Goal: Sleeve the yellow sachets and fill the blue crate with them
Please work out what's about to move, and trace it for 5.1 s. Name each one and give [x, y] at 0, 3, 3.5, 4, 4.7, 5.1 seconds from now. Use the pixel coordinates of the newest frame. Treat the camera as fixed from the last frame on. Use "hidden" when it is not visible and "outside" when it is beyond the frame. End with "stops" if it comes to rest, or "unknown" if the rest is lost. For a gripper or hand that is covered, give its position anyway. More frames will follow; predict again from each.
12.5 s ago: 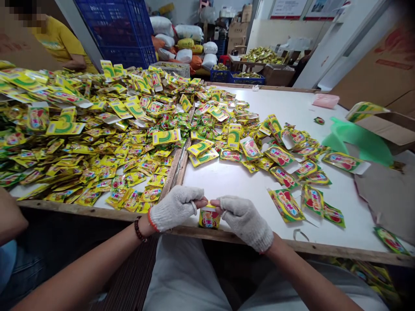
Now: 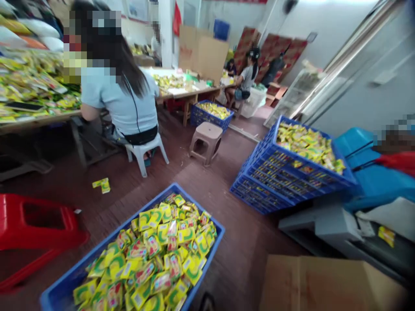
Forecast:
blue crate of yellow sachets: hidden [242, 244] [250, 245] [255, 235] [260, 223] [260, 223]

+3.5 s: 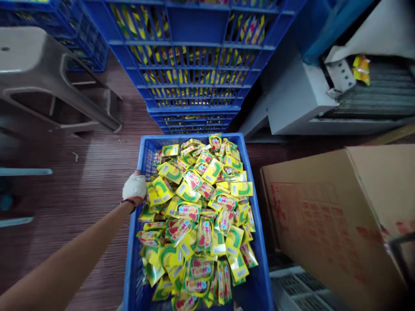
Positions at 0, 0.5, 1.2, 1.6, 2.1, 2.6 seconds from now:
blue crate of yellow sachets: [196, 226] [199, 205] [201, 180] stops

